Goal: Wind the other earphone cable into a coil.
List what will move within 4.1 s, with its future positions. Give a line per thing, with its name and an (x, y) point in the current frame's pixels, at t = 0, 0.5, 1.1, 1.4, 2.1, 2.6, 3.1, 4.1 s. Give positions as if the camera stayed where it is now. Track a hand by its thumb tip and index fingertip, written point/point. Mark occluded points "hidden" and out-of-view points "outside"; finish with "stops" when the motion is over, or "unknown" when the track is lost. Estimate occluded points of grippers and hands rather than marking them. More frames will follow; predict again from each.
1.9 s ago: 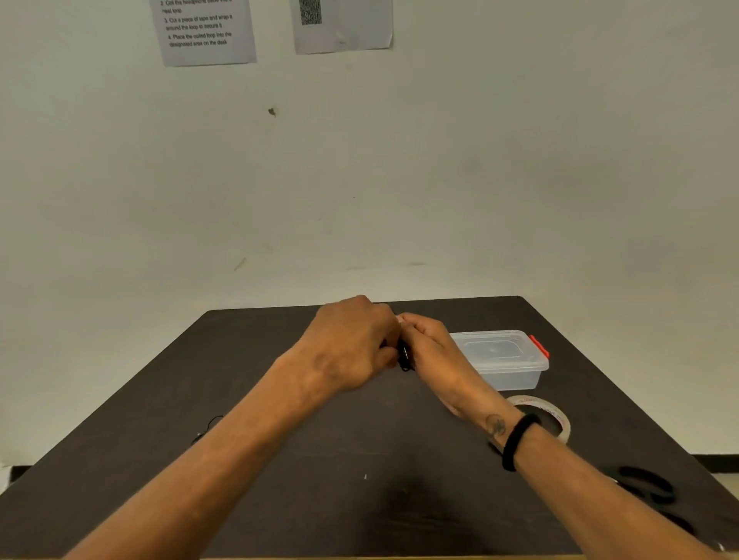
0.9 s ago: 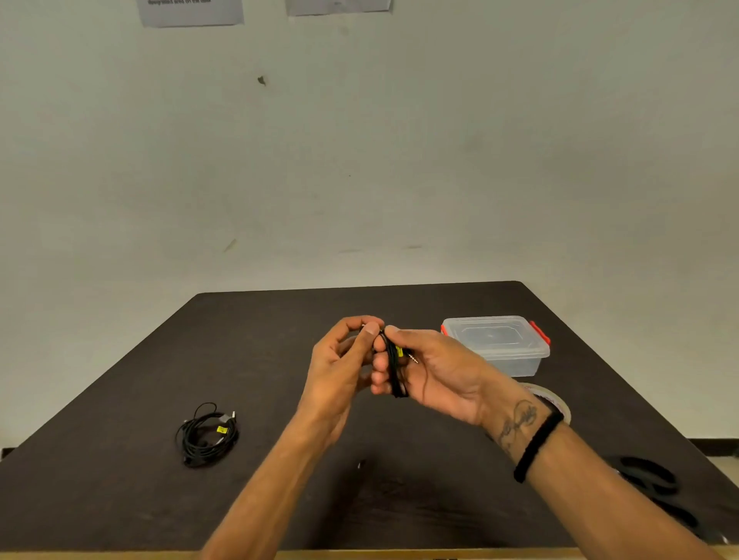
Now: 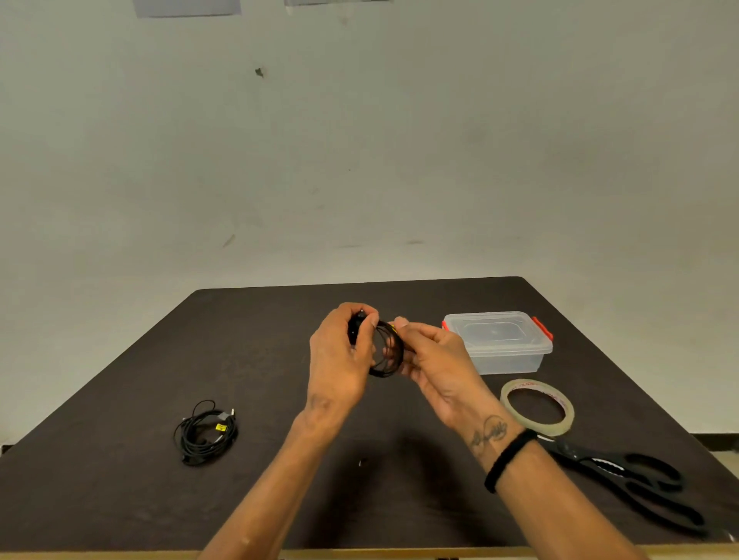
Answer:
black earphone cable with yellow tag: (376, 348) (374, 368) (375, 371) (382, 368) (371, 371) (367, 379) (371, 371) (381, 386)
left hand: (371, 313)/(373, 314) (377, 342)/(377, 333) (376, 356)/(382, 343) (385, 340)/(387, 336) (375, 336)/(384, 333) (373, 340)/(384, 340) (381, 340)/(386, 339) (384, 347)/(391, 345)
right hand: (395, 323)/(385, 332) (390, 328)/(390, 326) (383, 366)/(377, 362) (403, 347)/(416, 329) (397, 371)/(383, 366) (409, 350)/(393, 345) (378, 374)/(375, 371) (380, 386)/(393, 378)

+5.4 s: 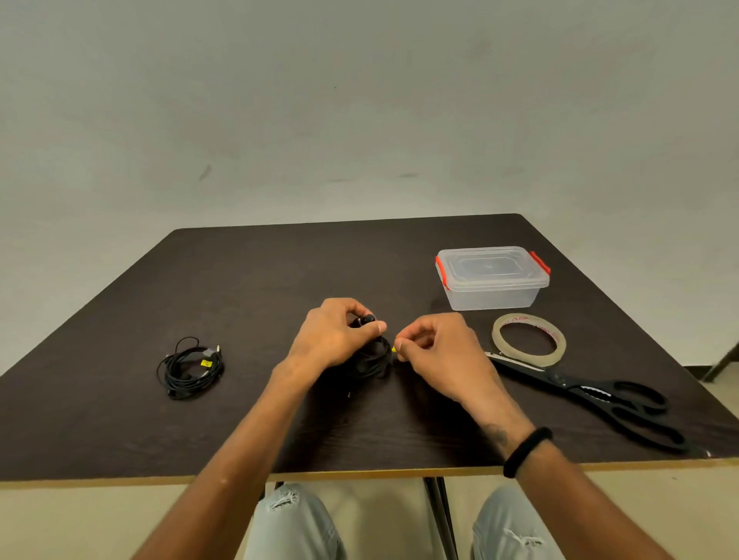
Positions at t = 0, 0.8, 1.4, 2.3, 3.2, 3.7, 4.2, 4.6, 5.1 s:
black earphone cable with yellow tag: (368, 353) (367, 351) (371, 348) (372, 350) (374, 357) (364, 356) (375, 357) (380, 358) (380, 368)
left hand: (383, 323)/(372, 323) (348, 290)/(371, 307) (368, 366)/(373, 345) (340, 253)/(368, 263) (318, 286)/(340, 306) (354, 324)/(342, 325) (373, 355)/(374, 347) (386, 375)/(371, 349) (378, 376)/(374, 363)
right hand: (401, 342)/(399, 347) (388, 323)/(378, 323) (380, 362)/(374, 355) (417, 316)/(402, 307) (412, 341)/(395, 328) (388, 367)/(360, 358) (392, 365)/(370, 354) (389, 364)/(381, 356) (386, 360)/(381, 358)

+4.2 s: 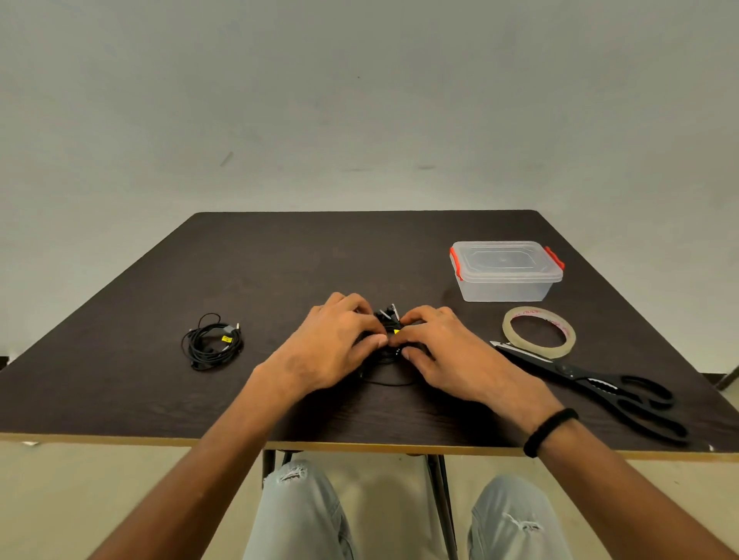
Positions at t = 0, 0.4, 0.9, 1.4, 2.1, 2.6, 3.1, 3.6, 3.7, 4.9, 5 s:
black earphone cable with yellow tag: (388, 341) (393, 342) (393, 351) (394, 352) (391, 195) (379, 156) (350, 217) (369, 274) (373, 283) (379, 167) (375, 166)
left hand: (387, 338)/(387, 332) (399, 357)/(385, 333) (391, 358)/(387, 346) (387, 349)/(379, 342) (399, 164)/(396, 178) (386, 95)/(382, 127) (304, 194)/(315, 205) (264, 254)/(268, 262) (296, 246)/(289, 256) (300, 198)/(269, 213) (291, 202)/(256, 212)
right hand: (405, 349)/(383, 338) (402, 348)/(394, 340) (399, 344)/(395, 341) (395, 363)/(386, 340) (403, 156)/(401, 187) (397, 154)/(394, 164) (467, 207)/(446, 223) (463, 230)/(449, 235) (442, 230)/(428, 236) (504, 76)/(499, 65) (506, 72)/(489, 71)

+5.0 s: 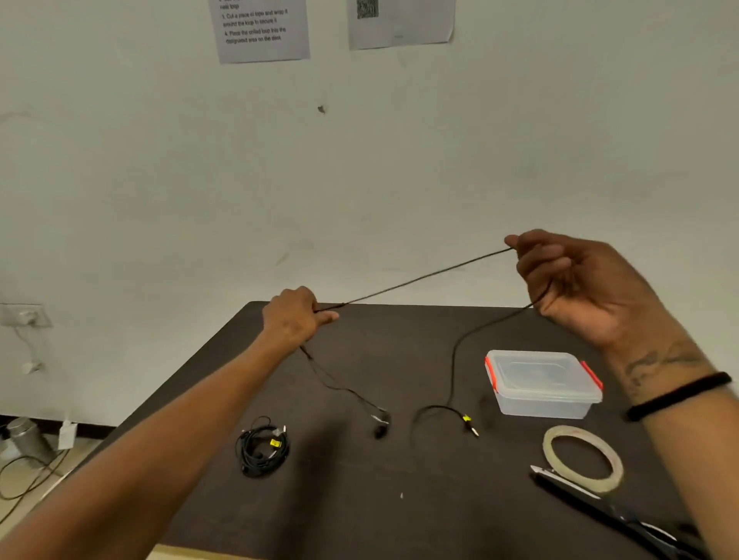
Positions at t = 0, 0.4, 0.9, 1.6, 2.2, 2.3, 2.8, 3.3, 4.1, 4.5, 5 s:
black earphone cable with yellow tag: (416, 294) (427, 340) (445, 356) (433, 352) (476, 407) (468, 393) (496, 371) (488, 372) (512, 307) (469, 351) (504, 337)
left hand: (340, 315)/(309, 322) (439, 313)/(452, 309) (449, 360)/(467, 341) (418, 338)/(424, 349) (483, 414)/(473, 439) (464, 379)/(448, 410) (482, 387)/(461, 429) (469, 337)/(468, 381) (496, 340)/(475, 390) (467, 282)/(424, 322) (483, 371)/(473, 423)
right hand: (528, 240)/(514, 234) (436, 303)/(445, 323) (450, 339)/(455, 369) (471, 359)/(479, 391) (493, 321)/(465, 336) (478, 345)/(460, 372) (504, 309)/(479, 317) (492, 321)/(480, 336) (525, 258)/(499, 256) (468, 334)/(463, 365) (502, 300)/(483, 295)

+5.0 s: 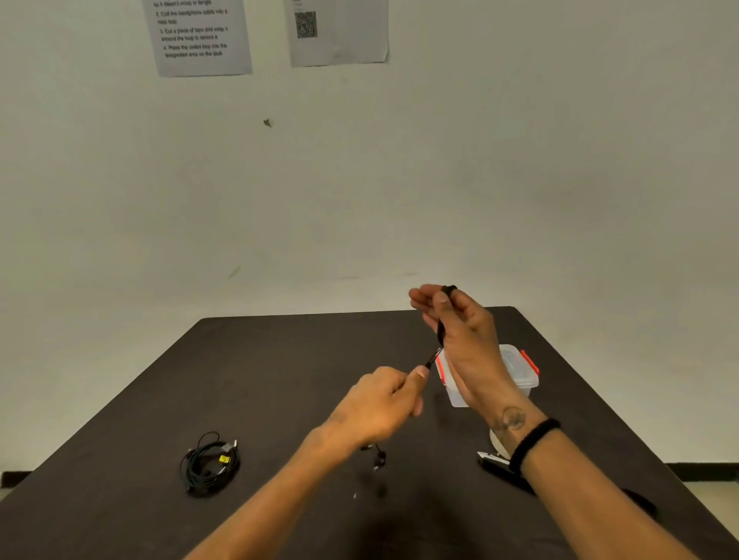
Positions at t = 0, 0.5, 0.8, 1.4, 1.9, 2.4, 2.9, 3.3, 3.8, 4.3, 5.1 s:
black earphone cable with yellow tag: (441, 329) (413, 390) (433, 367) (402, 391) (387, 426) (382, 445) (382, 425) (392, 420) (402, 420) (397, 412) (400, 418)
left hand: (424, 362)/(416, 414) (408, 318)/(369, 348) (416, 386)/(429, 403) (380, 391)/(382, 408) (382, 405)/(370, 417) (383, 390)/(368, 424) (388, 410)/(395, 424) (374, 402)/(385, 395) (407, 417)/(396, 410) (400, 402)/(395, 392) (404, 402)/(406, 409)
right hand: (437, 295)/(421, 291) (420, 357)/(418, 384) (445, 334)/(448, 351) (420, 371)/(413, 387) (389, 411)/(393, 413) (390, 429)/(385, 442) (394, 406)/(391, 422) (402, 399)/(403, 418) (412, 396)/(412, 407) (402, 394)/(398, 408) (410, 397)/(408, 405)

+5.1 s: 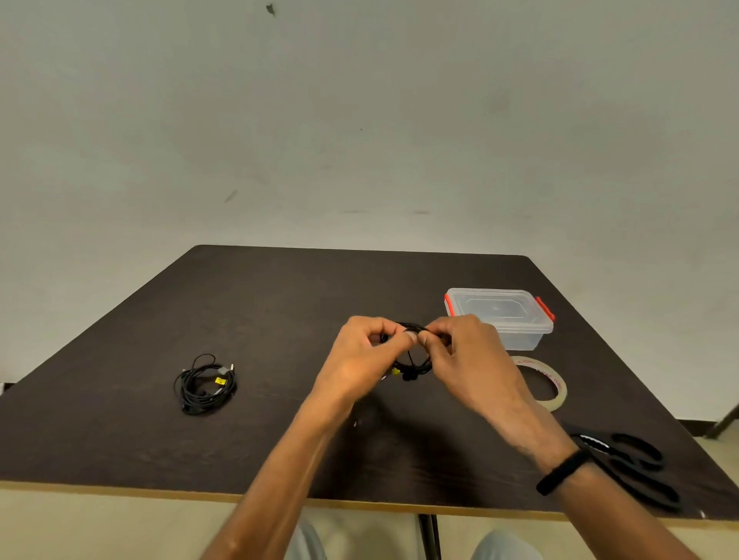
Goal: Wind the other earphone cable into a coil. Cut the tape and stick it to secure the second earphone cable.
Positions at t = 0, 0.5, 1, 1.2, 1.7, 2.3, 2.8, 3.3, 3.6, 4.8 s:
black earphone cable with yellow tag: (409, 351) (405, 365) (409, 359) (416, 360) (397, 353) (386, 368) stops
black-handled scissors: (591, 448) (591, 448) (591, 448) (591, 448) (591, 448) (591, 448) (591, 448) (591, 448) (591, 448) (608, 396)
left hand: (414, 335)/(416, 343) (416, 342)/(392, 371) (418, 312)/(419, 337) (417, 325)/(425, 348) (377, 314)/(369, 330) (362, 330)/(368, 329) (370, 322)/(377, 316) (495, 376)/(496, 372) (494, 378)/(500, 377) (494, 398)/(492, 399)
right hand: (421, 331)/(418, 340) (421, 344)/(422, 355) (431, 341)/(435, 355) (435, 344)/(436, 356) (416, 344)/(406, 353) (397, 353)/(407, 339) (440, 333)/(436, 328) (587, 440)/(588, 431) (629, 487)/(616, 458) (610, 419)/(627, 403)

